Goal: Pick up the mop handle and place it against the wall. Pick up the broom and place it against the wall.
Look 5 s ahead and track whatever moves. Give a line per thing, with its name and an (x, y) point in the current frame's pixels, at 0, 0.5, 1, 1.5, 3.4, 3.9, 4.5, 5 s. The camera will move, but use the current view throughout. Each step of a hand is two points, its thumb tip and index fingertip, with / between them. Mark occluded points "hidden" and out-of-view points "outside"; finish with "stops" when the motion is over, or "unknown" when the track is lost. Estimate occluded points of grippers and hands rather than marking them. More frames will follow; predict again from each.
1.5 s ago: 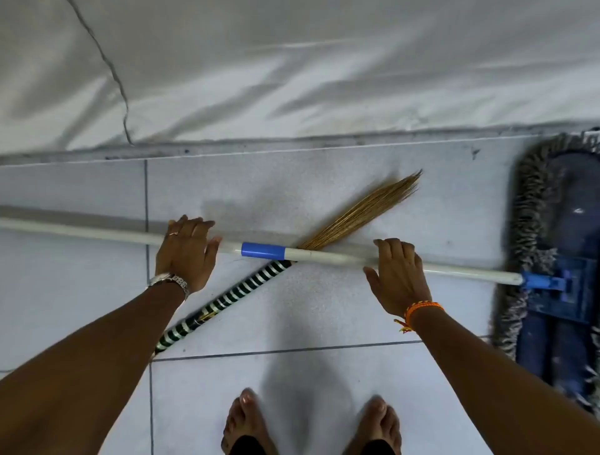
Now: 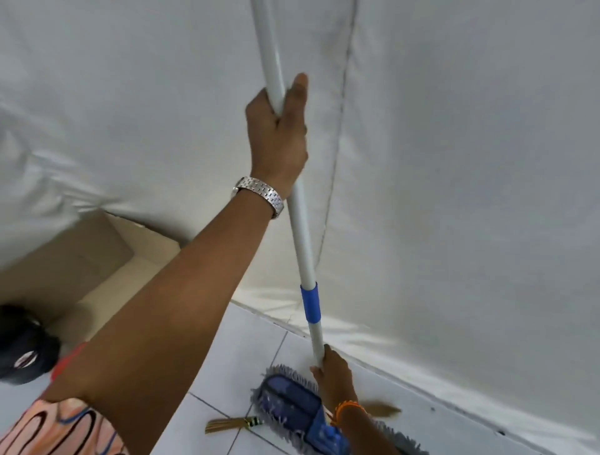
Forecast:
blue flat mop with white handle: (311, 305) (180, 255) (115, 230) (97, 216) (132, 202) (126, 204) stops
left hand: (293, 77)/(282, 111) (5, 10)/outside outside outside (115, 146)/(98, 139) (98, 273)/(97, 269) (136, 375)/(143, 358) (230, 422)/(223, 390)
right hand: (305, 365)/(310, 358) (174, 306)/(179, 299) (100, 266)/(109, 258) (89, 239)/(98, 234) (147, 284)/(156, 282) unknown

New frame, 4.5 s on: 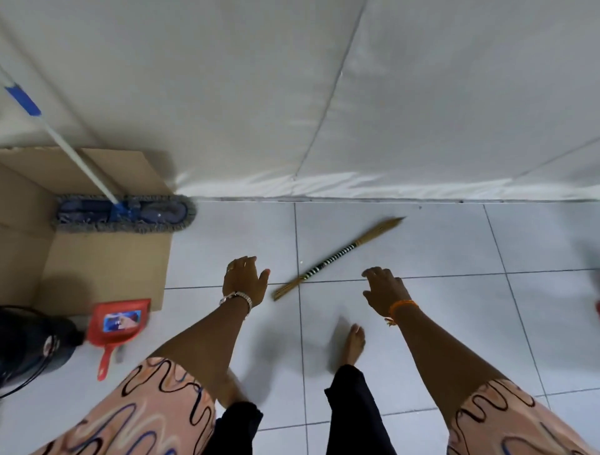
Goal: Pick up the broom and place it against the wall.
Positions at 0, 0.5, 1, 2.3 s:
grass broom with striped handle: (337, 255) (337, 255) (341, 256) (220, 224)
left hand: (267, 270)/(253, 259) (322, 276)/(301, 260) (298, 292)/(296, 280) (79, 149)/(57, 146)
right hand: (364, 294)/(365, 274) (363, 266)/(363, 246) (348, 263)/(340, 253) (222, 235)/(218, 229)

